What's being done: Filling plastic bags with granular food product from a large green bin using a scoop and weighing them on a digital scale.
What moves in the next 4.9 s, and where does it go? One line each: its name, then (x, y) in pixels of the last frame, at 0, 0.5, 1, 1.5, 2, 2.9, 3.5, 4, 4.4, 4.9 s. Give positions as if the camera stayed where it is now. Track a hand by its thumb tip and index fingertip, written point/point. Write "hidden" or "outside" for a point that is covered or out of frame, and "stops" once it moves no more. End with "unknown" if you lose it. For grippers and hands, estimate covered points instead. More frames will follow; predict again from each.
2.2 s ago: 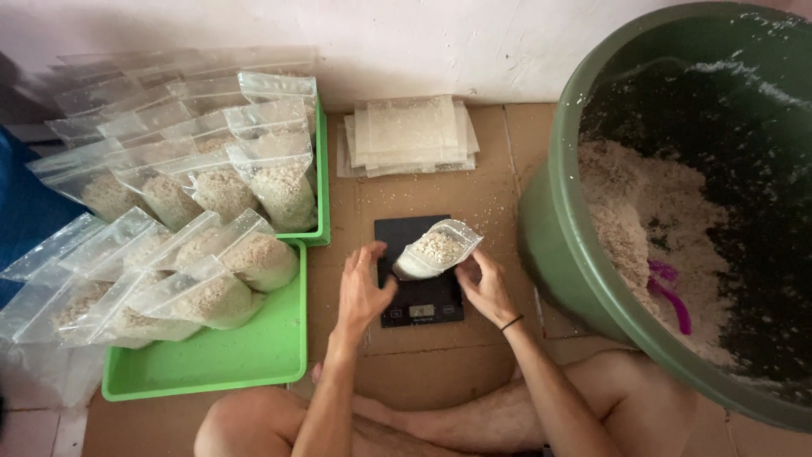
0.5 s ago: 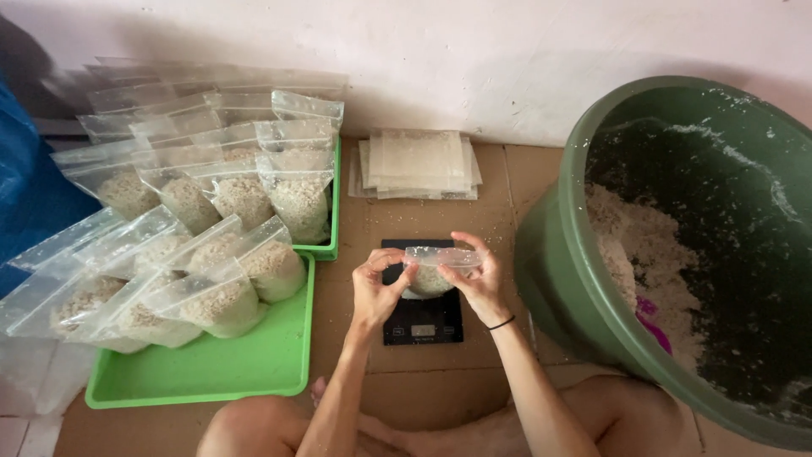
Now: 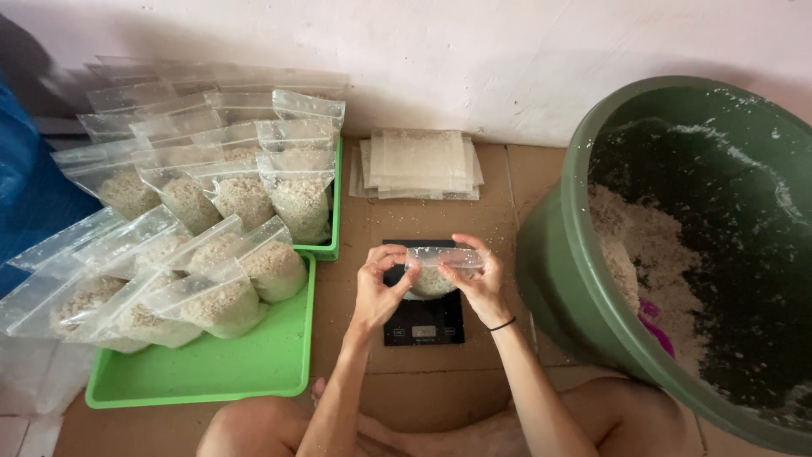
right hand: (435, 270)/(452, 235) (435, 270)/(450, 236) (436, 268)/(452, 236) (430, 270)/(452, 247) (440, 272)/(465, 251) (445, 268)/(476, 248) (454, 266)/(484, 251) (463, 267)/(493, 243) (466, 265)/(495, 244) (452, 266)/(480, 241)

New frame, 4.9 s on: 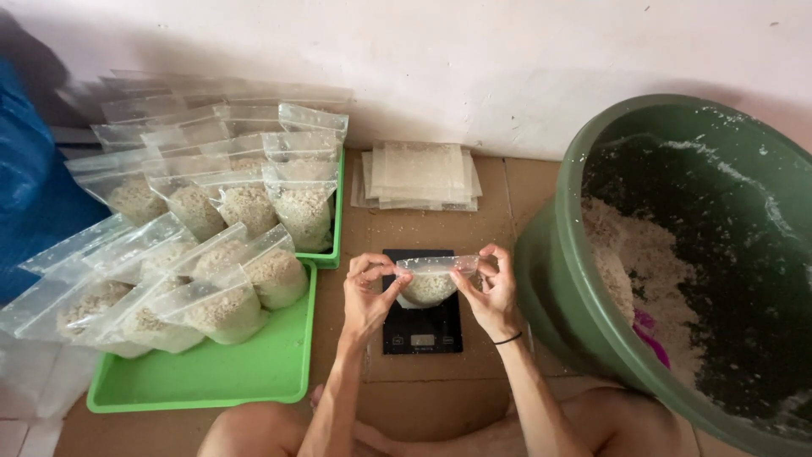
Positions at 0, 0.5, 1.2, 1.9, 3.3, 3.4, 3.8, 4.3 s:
filled clear zip bag: (430, 281) (432, 285) (430, 296) (345, 286) (270, 298) (272, 301) stops
left hand: (411, 278)/(404, 272) (441, 325)/(412, 257) (438, 332)/(407, 296) (351, 327)/(320, 292) (278, 333)/(263, 342) (276, 334)/(262, 340) (274, 333)/(262, 344) (276, 327)/(270, 312)
right hand: (453, 275)/(479, 250) (457, 274)/(459, 273) (479, 315)/(481, 287) (459, 337)/(453, 323) (460, 342)/(454, 331) stops

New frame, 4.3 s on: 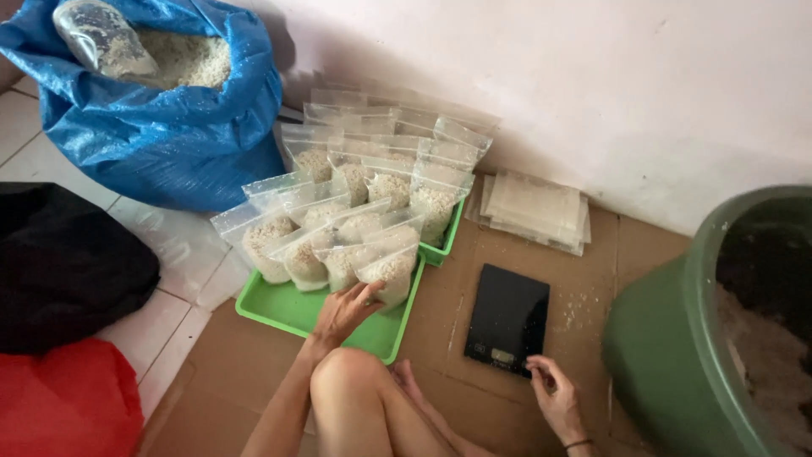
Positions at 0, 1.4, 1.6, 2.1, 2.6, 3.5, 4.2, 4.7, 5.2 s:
clear zip bag: hidden hidden hidden (534, 199) (531, 201) (519, 317) (525, 340) (526, 344) (517, 340)
left hand: (381, 300)/(382, 285) (486, 353)/(492, 354) (491, 353)/(496, 353) (498, 352)/(507, 354) (500, 354)/(506, 354) (526, 364)/(484, 284) (523, 383)/(518, 300) (528, 377)/(523, 307) (520, 368)/(523, 326)
right hand: (534, 372)/(529, 360) (528, 364)/(522, 356) (531, 331)/(527, 323) (537, 222)/(540, 205) (550, 224)/(540, 216) (548, 355)/(544, 333) (537, 348)/(535, 327) (538, 350)/(542, 333) (554, 349)/(543, 336)

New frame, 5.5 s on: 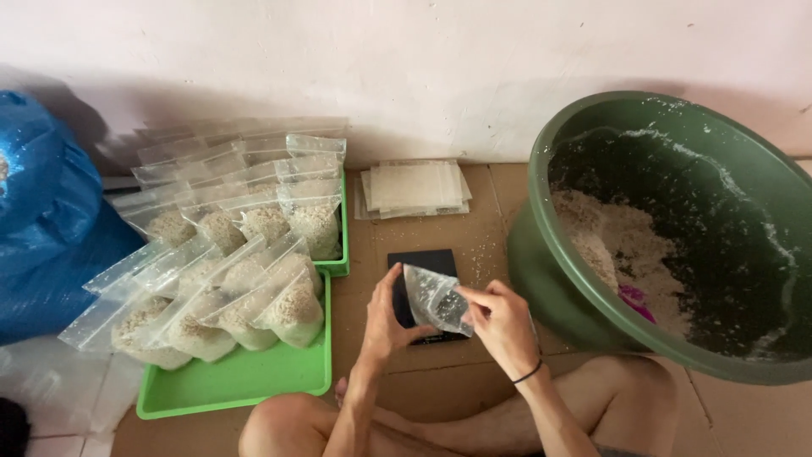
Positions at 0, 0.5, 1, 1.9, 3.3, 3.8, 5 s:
clear zip bag: (435, 300) (431, 306) (431, 305) (425, 316) (421, 302) (415, 302) (686, 207)
left hand: (432, 332)/(398, 262) (396, 298)/(402, 299) (386, 296)/(395, 300) (384, 292)/(386, 298) (438, 337)/(412, 268) (434, 331)/(411, 272) (697, 251)/(702, 154)
right hand: (472, 305)/(457, 292) (468, 306)/(456, 291) (475, 302)/(458, 289) (463, 313)/(441, 297) (441, 301)/(423, 287) (442, 299)/(425, 287) (750, 184)/(736, 162)

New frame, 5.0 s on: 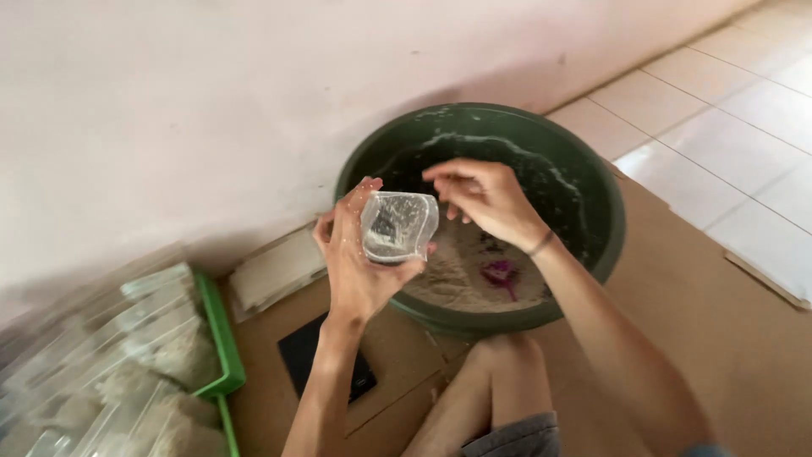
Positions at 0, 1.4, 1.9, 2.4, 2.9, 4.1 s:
clear zip bag: (398, 227) (429, 238) (425, 235) stops
magenta plastic scoop: (501, 275) (492, 254) (506, 250) (484, 193) (469, 201) (451, 199)
left hand: (432, 254)/(377, 188) (449, 268)/(406, 218) (449, 265)/(401, 218) (459, 260)/(405, 220) (456, 250)/(405, 216) (451, 248)/(405, 220)
right hand: (440, 185)/(429, 171) (508, 248)/(517, 252) (523, 240)/(528, 249) (517, 189)/(513, 215) (493, 200)/(502, 213) (482, 207)/(489, 206)

